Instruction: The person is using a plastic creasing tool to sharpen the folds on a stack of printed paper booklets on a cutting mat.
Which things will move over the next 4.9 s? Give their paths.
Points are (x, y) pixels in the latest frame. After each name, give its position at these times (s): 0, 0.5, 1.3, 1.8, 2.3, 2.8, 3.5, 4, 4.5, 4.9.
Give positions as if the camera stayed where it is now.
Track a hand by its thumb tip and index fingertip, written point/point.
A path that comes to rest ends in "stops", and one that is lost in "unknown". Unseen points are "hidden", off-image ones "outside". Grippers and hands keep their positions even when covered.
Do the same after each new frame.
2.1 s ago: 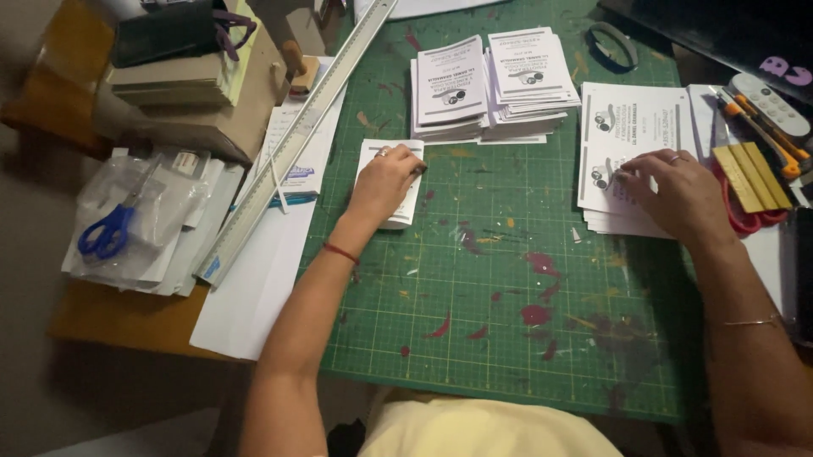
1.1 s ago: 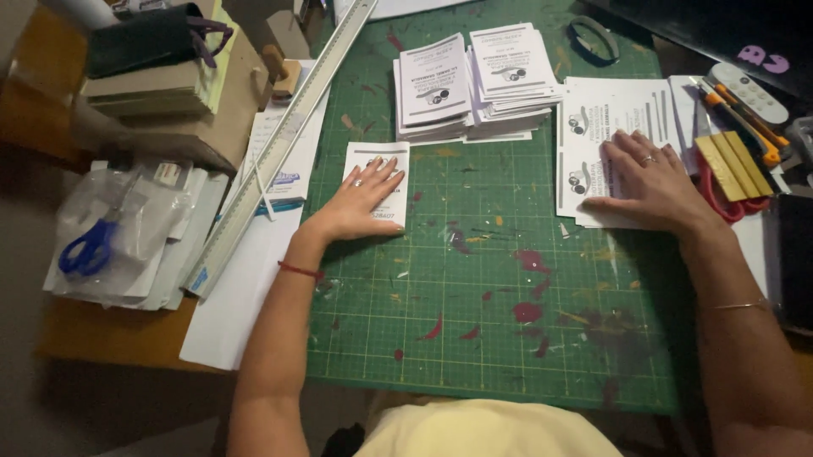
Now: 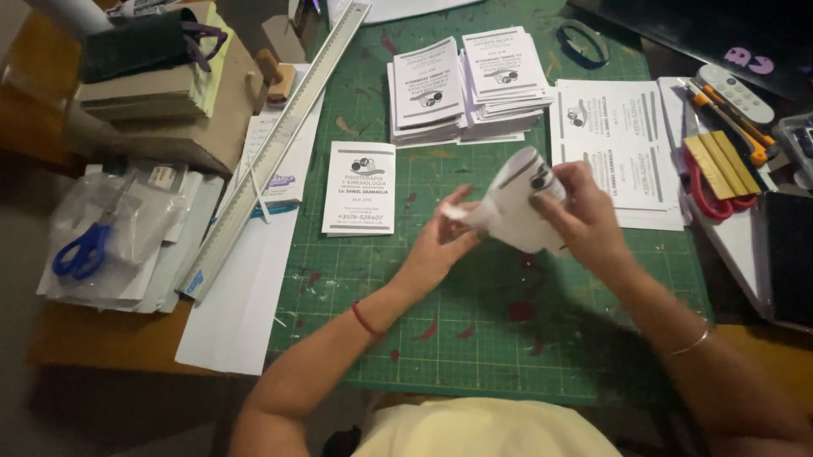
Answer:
printed white paper leaflet: (518, 203) (494, 221) (493, 212) (494, 214) (494, 214) (484, 222) (481, 220) (467, 205) (381, 161) (355, 192)
left hand: (488, 240)/(470, 188) (484, 239)/(504, 225) (458, 213)/(465, 204) (458, 212)/(468, 208) (460, 215)/(468, 213) (456, 208)/(467, 218) (459, 205)/(464, 226) (435, 190)/(446, 207) (357, 160)/(367, 161) (319, 179)/(315, 155)
right hand: (537, 199)/(543, 184) (491, 232)/(519, 174) (511, 220)/(513, 198) (513, 221)/(514, 196) (511, 221)/(512, 196) (517, 217)/(516, 217) (518, 223)/(510, 237) (506, 231)/(511, 249) (517, 226)/(523, 251) (567, 174)/(571, 185)

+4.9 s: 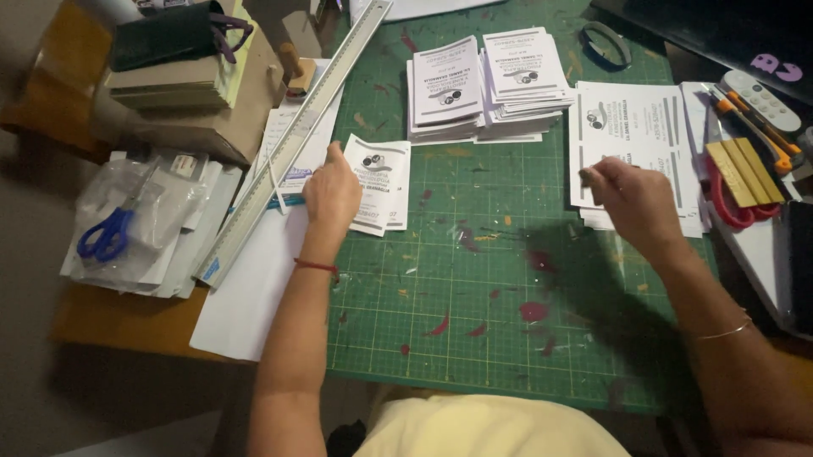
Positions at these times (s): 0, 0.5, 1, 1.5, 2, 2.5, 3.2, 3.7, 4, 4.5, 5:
printed white paper leaflet: (629, 147) (629, 147) (629, 147) (629, 147) (630, 146) (623, 147) (574, 163) (512, 203) (512, 210) (524, 210) (513, 216)
left hand: (337, 171)/(334, 147) (352, 165)/(339, 144) (449, 199)/(462, 175) (465, 217)/(478, 194) (467, 221)/(482, 200) (468, 224)/(483, 202) (489, 230)/(469, 165) (478, 217)/(483, 206) (478, 213)/(480, 199) (483, 222)/(488, 223) (480, 214)/(484, 228)
right hand: (587, 175)/(590, 185) (588, 208)/(585, 207) outside/(578, 452) (601, 186)/(615, 126) (596, 179)/(618, 130) (588, 180)/(611, 129) (593, 169)/(598, 154) (517, 216)/(529, 177) (524, 220)/(530, 190) (525, 215)/(545, 187) (528, 207)/(528, 187)

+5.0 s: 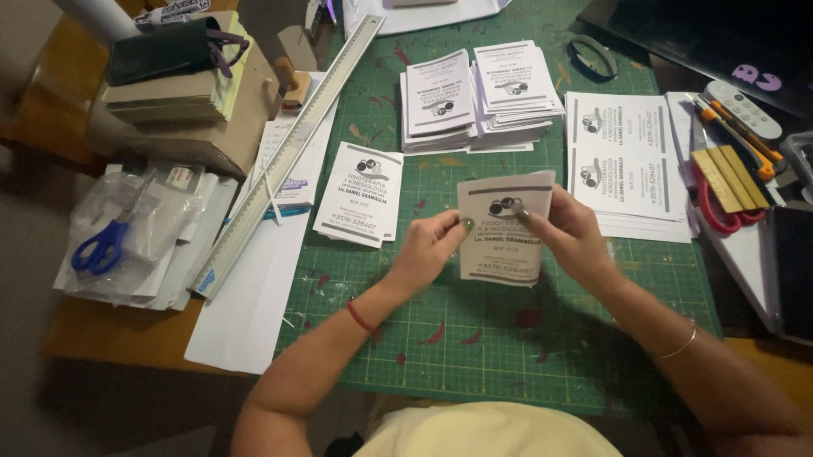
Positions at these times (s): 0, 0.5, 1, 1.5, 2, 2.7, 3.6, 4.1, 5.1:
printed white paper leaflet: (503, 228) (501, 229) (501, 228) (499, 217) (492, 220) (480, 207) (496, 248) (499, 251) (368, 199)
left hand: (471, 227)/(475, 241) (472, 221)/(477, 240) (471, 227)/(478, 240) (460, 216)/(470, 211) (455, 211)/(463, 210) (446, 202)/(445, 223) (460, 230)/(466, 232) (464, 240)/(470, 238) (342, 189)/(343, 160)
right hand: (518, 219)/(519, 199) (520, 216)/(515, 203) (521, 216)/(518, 203) (522, 219)/(528, 200) (522, 216)/(525, 209) (517, 230)/(517, 233) (574, 186)/(565, 206) (549, 208)/(549, 214) (559, 187)/(559, 204)

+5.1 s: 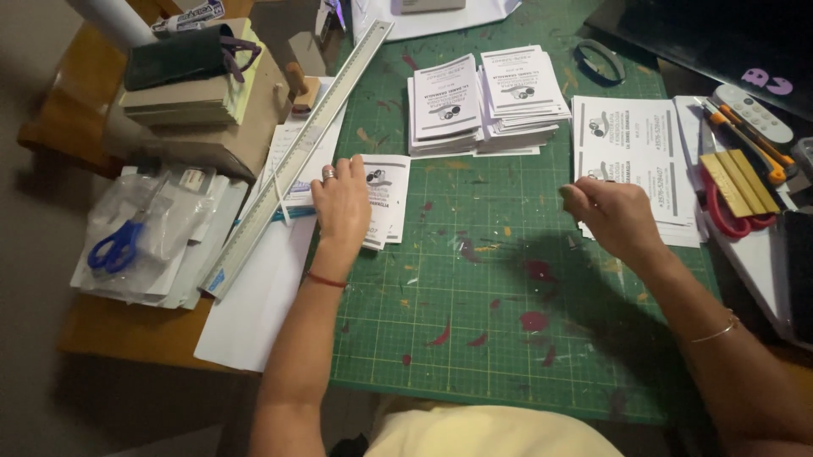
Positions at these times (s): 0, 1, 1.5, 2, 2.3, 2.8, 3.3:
left hand: (352, 189)/(354, 161) (462, 221)/(476, 207) (465, 225)/(479, 211) stops
right hand: (569, 188)/(568, 205) (595, 198)/(619, 143) (595, 189)/(623, 135) (547, 340)/(498, 306) outside (597, 203)/(607, 134) (600, 188)/(617, 126)

